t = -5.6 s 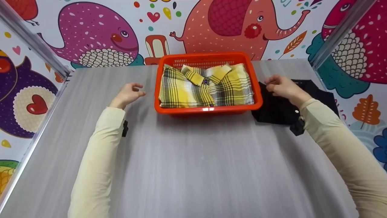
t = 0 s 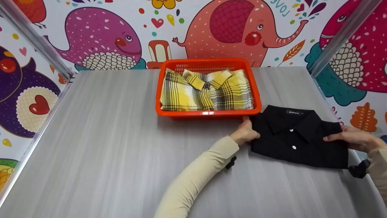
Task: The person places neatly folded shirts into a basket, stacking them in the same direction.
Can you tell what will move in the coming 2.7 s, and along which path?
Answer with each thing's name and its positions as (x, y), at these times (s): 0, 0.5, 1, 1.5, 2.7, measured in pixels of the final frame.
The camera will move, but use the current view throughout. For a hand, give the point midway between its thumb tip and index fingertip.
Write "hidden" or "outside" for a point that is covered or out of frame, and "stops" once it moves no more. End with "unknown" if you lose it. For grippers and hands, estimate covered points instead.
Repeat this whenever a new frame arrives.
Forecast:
folded black collared shirt: (298, 138) (299, 143) (291, 148) (263, 143) (212, 93)
left hand: (251, 128) (254, 127) (249, 132) (212, 126) (168, 92)
right hand: (323, 136) (325, 136) (322, 144) (300, 140) (251, 89)

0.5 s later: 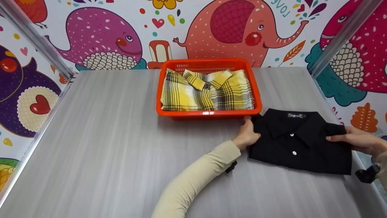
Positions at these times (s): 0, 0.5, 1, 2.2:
folded black collared shirt: (299, 143) (291, 148) (264, 143) (213, 93)
left hand: (254, 127) (250, 132) (212, 126) (169, 92)
right hand: (326, 137) (322, 145) (301, 141) (251, 89)

